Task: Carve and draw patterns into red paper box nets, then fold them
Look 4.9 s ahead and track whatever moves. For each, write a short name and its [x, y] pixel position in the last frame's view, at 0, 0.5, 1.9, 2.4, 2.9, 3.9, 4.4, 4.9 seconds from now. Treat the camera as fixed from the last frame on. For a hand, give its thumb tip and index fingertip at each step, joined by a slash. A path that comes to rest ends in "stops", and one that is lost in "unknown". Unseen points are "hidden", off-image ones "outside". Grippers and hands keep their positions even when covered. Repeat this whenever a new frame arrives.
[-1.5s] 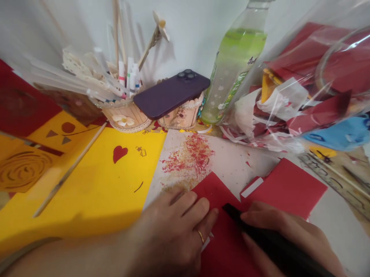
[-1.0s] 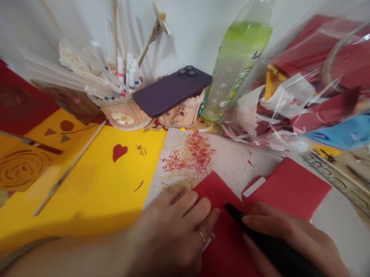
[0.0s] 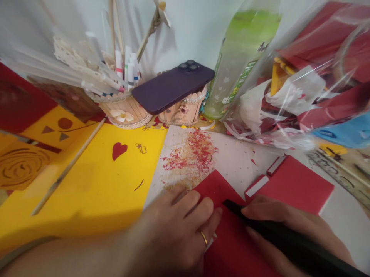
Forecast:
red paper box net: [239, 255] [239, 255] [239, 255] [239, 255] [239, 255] [258, 269] hidden [218, 190]
black utility knife: [289, 242] [288, 242] [290, 260] [283, 264] [300, 268] hidden hidden hidden
left hand: [211, 237]/[221, 210] [211, 235]/[221, 209] [209, 234]/[223, 207] [209, 235]/[223, 208] [206, 231]/[219, 207] [214, 217]/[230, 200] unknown
right hand: [252, 221]/[247, 218] [252, 222]/[245, 219] [255, 232]/[248, 237] [252, 239]/[245, 241] [254, 236]/[258, 236] unknown

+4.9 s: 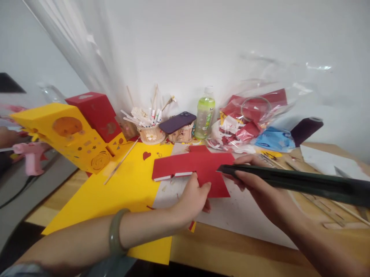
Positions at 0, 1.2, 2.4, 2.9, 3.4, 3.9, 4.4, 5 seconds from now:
red paper box net: [199, 167] [208, 165] stops
black utility knife: [295, 180] [253, 177] [252, 172] [249, 174] [249, 167] [264, 167] [256, 185] [254, 185]
left hand: [208, 181]/[207, 179] [210, 184]/[205, 185] [207, 185]/[212, 185] [208, 186]/[212, 186] [207, 177]/[212, 182] [206, 182]/[209, 181] [210, 183]/[205, 184] [210, 183]/[205, 184]
right hand: [231, 168]/[232, 168] [225, 177]/[223, 175] [229, 173]/[229, 171] [230, 176]/[229, 172] [232, 165]/[233, 164] [238, 162]/[238, 159] [226, 179]/[224, 176] [225, 181]/[222, 177]

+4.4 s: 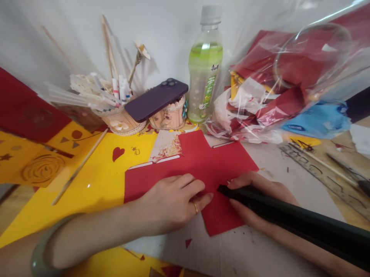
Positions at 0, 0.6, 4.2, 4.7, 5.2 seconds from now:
black utility knife: [295, 220] [291, 219] hidden [316, 191] [299, 197]
left hand: [207, 200]/[201, 197] [208, 199]/[200, 196] [207, 196]/[203, 195] [200, 201]/[205, 192] [197, 210]/[205, 197]

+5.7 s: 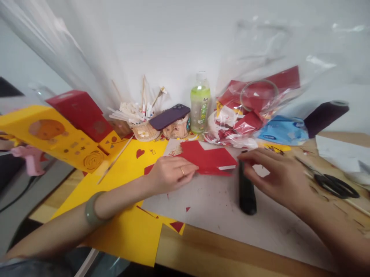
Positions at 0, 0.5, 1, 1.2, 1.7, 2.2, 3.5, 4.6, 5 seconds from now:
red paper box net: [199, 158] [202, 163] [206, 155] [212, 155] [231, 140] [233, 151] [223, 163] stops
left hand: [193, 172]/[199, 172] [201, 145]/[202, 152] [200, 182]/[204, 185] [200, 189]/[209, 201] [236, 183]/[238, 174] [234, 174]/[232, 163] [220, 161]/[221, 161] [220, 159]/[222, 158] [222, 162]/[218, 159]
right hand: [250, 161]/[241, 158] [247, 170]/[246, 167] [270, 176]/[245, 194] [236, 191]/[218, 183] [244, 169]/[238, 157] [232, 173]/[228, 161] [232, 168]/[222, 160] [234, 168]/[230, 157] [231, 168]/[225, 161]

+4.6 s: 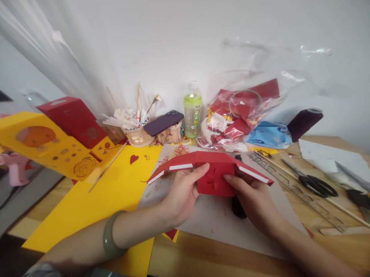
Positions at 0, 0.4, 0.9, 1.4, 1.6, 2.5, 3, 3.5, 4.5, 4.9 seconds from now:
left hand: [210, 163]/[212, 162] [212, 165]/[209, 163] [209, 163]/[206, 160] [221, 175]/[222, 169] [222, 179]/[225, 173] [222, 180]/[225, 174] [222, 183]/[222, 177] [222, 185]/[224, 179] [222, 180]/[220, 172] [223, 186]/[222, 171]
right hand: [223, 171]/[221, 160] [221, 171]/[216, 165] [225, 172]/[224, 172] [223, 180]/[220, 180] [223, 181]/[219, 182] [220, 181]/[216, 184] [218, 185]/[216, 186] [220, 183]/[217, 185] [225, 181]/[220, 179] [226, 180]/[221, 177]

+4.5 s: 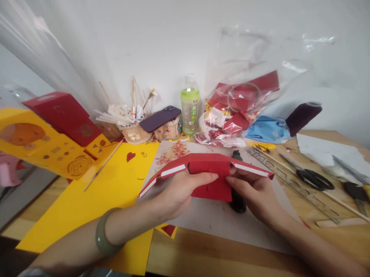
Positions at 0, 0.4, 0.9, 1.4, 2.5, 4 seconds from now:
red paper box net: [209, 164] [210, 166] [211, 164] [217, 163] [214, 164] [218, 160]
right hand: [224, 176]/[218, 174] [225, 175]/[220, 173] [225, 170]/[219, 173] [225, 177]/[216, 173] [221, 178]/[212, 172] [225, 172]/[218, 166]

